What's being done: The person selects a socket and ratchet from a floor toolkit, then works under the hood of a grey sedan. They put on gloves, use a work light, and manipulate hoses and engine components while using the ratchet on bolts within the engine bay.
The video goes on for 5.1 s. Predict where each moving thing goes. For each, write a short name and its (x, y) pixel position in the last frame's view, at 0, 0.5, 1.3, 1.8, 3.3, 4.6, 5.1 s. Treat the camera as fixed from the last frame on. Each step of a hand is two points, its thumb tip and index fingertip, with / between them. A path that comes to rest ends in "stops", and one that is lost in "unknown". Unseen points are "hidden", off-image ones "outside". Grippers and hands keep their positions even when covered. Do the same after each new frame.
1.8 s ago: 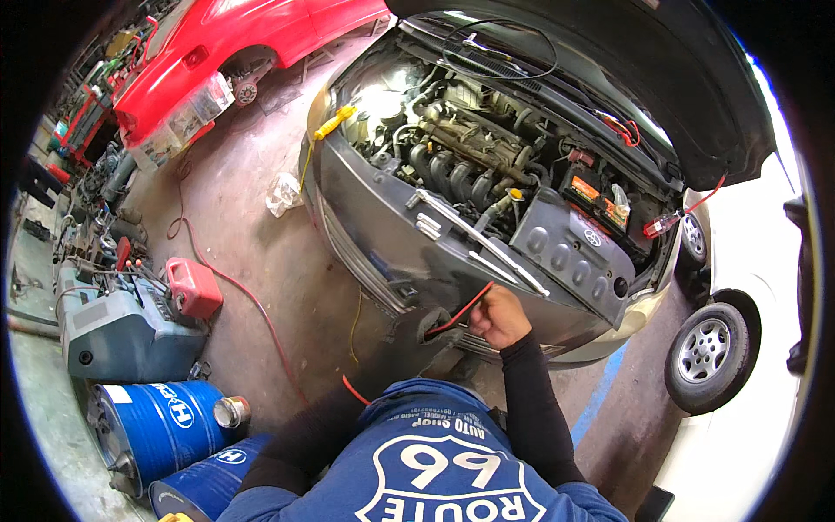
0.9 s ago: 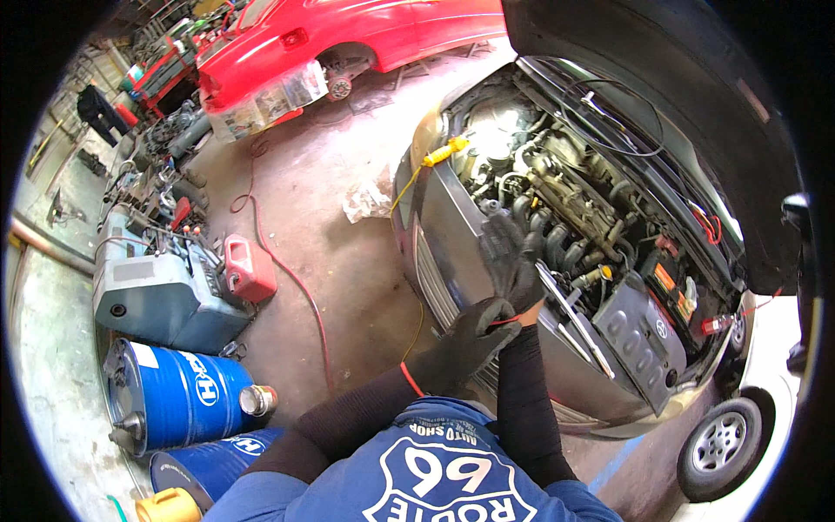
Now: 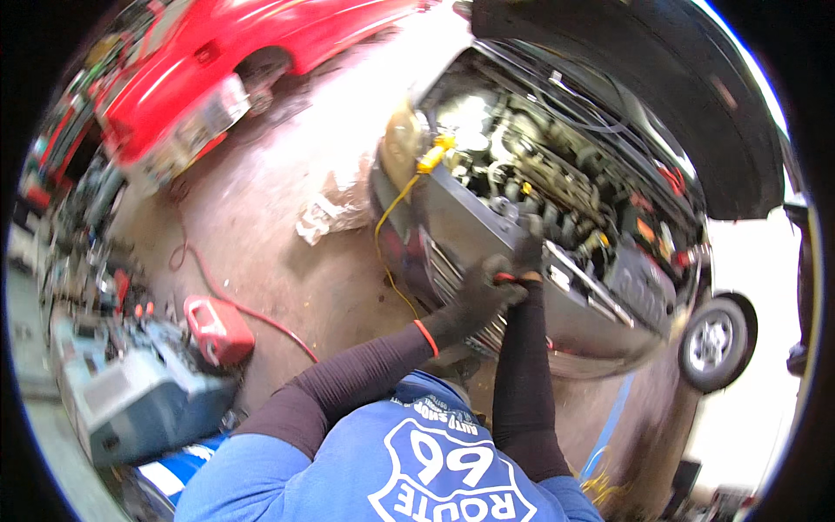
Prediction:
chrome ratchet wrench: (577, 95) (577, 95) (577, 95) (577, 95) (568, 90) (581, 89) (550, 156)
chrome deep socket: (559, 77) (559, 77) (559, 77) (559, 77) (556, 74) (562, 67) (532, 144)
left hand: (521, 291)/(509, 285) (496, 289)/(498, 289) (570, 319)/(584, 310) (591, 306)/(590, 305) (417, 122)/(395, 107) stops
right hand: (519, 219)/(527, 215) (467, 257)/(468, 239) (586, 240)/(555, 231) (625, 290)/(600, 259) (569, 101)/(573, 98) (575, 84)/(573, 87) (547, 148)/(549, 143)

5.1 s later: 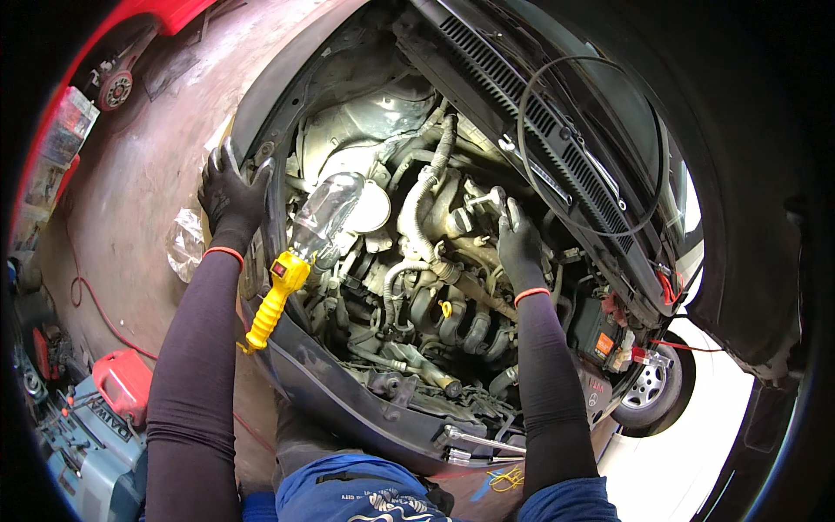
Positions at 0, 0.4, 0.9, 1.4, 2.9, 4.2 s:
chrome ratchet wrench: (505, 224) (503, 211) (497, 221) (502, 214) (399, 458) (389, 433)
chrome deep socket: (479, 200) (475, 191) (466, 196) (470, 196) (355, 489) hidden
left hand: (267, 164)/(225, 139) (268, 164)/(223, 138) (268, 163)/(224, 137) (267, 164)/(223, 138) (322, 403)/(329, 390) (456, 180)/(463, 163)
right hand: (504, 217)/(511, 201) (502, 206)/(506, 188) (490, 207)/(495, 201) (494, 199)/(500, 188) (385, 453)/(388, 438) (496, 464)/(489, 463)

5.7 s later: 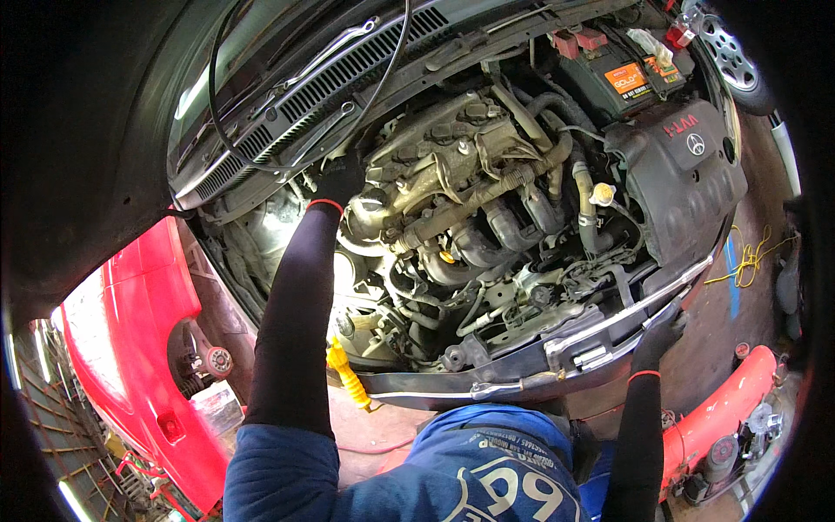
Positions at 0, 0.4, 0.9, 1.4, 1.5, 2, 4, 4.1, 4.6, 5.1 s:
left hand: (363, 168)/(356, 153) (361, 165)/(350, 160) (352, 167)/(353, 162) (356, 167)/(350, 159) (359, 170)/(351, 161) (362, 167)/(350, 166) (344, 181)/(339, 178) (339, 208)/(347, 208) (371, 207)/(371, 202) (373, 210)/(372, 205)
right hand: (678, 301)/(672, 305) (678, 300)/(671, 307) (678, 299)/(672, 307) (676, 298)/(672, 304) (676, 297)/(672, 303) (674, 297)/(672, 304) (370, 179)/(375, 167) stops

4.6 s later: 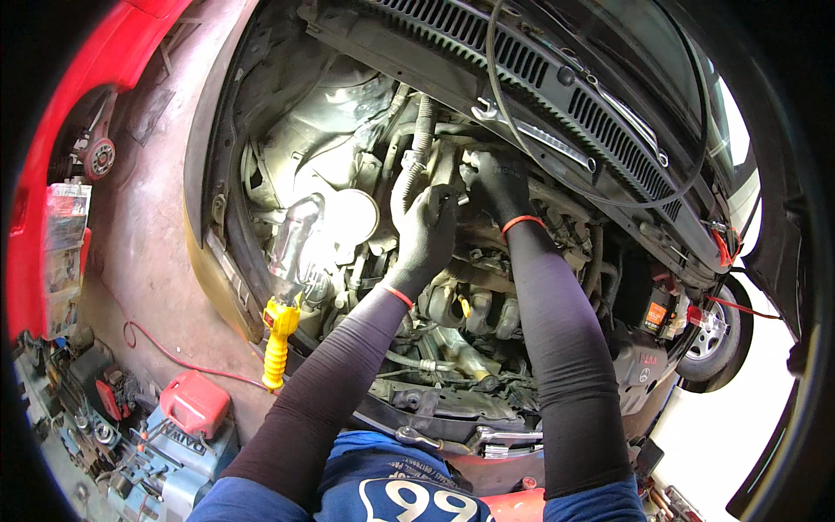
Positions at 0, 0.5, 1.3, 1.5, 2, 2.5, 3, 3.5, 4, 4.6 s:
black rubber drive belt: (598, 98) (598, 98) (598, 98) (598, 98) (607, 81) (639, 46) (684, 67) stops
left hand: (448, 200)/(450, 194) (441, 200)/(445, 196) (432, 194)/(439, 188) (429, 193)/(431, 178) (416, 194)/(421, 181) (408, 196)/(416, 182) (452, 210)/(453, 192) (597, 228)/(619, 196) (216, 195)/(180, 186) (217, 191)/(182, 190)
right hand: (464, 167)/(472, 165) (463, 167)/(471, 164) (485, 187)/(493, 190) (519, 194)/(526, 191) (549, 177)/(573, 163) (686, 111)/(688, 112) (673, 194)/(692, 178) (505, 381)/(522, 365) (489, 208)/(500, 196) (496, 171)/(509, 163)

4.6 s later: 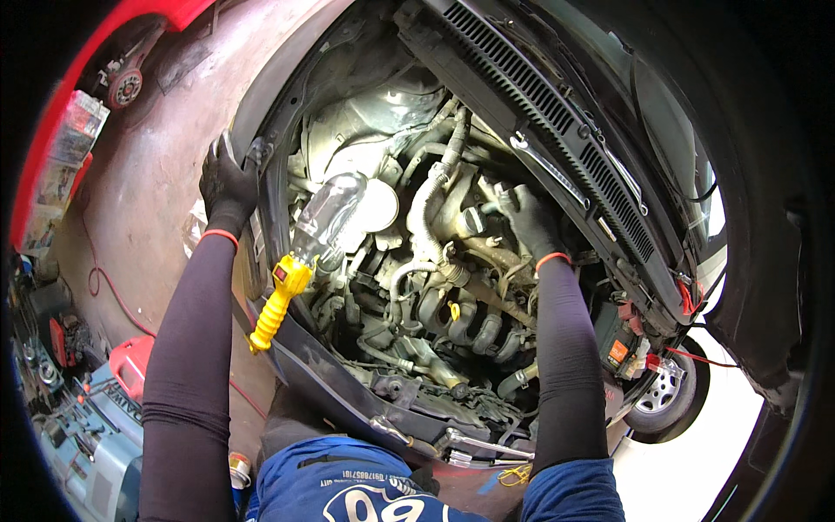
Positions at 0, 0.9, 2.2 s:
ignition coil: (504, 206) (517, 215) (537, 203)
left hand: (256, 146)/(219, 133) (254, 139)/(222, 125) (519, 218)/(518, 204)
right hand: (502, 200)/(513, 197) (544, 240)/(542, 236) (562, 217)/(550, 218)

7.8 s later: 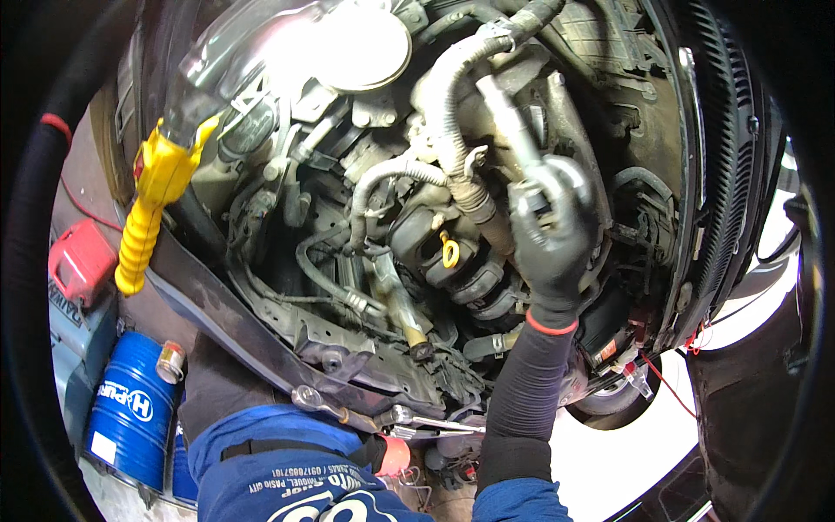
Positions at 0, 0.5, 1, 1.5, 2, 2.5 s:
ignition coil: (522, 144) (496, 156) (498, 151) (495, 175) (508, 186) (508, 186)
right hand: (520, 192)/(538, 165) (489, 227)/(546, 198) (480, 200)/(522, 175) (488, 218)/(529, 188) (598, 313)/(625, 308) (552, 427)/(575, 422)

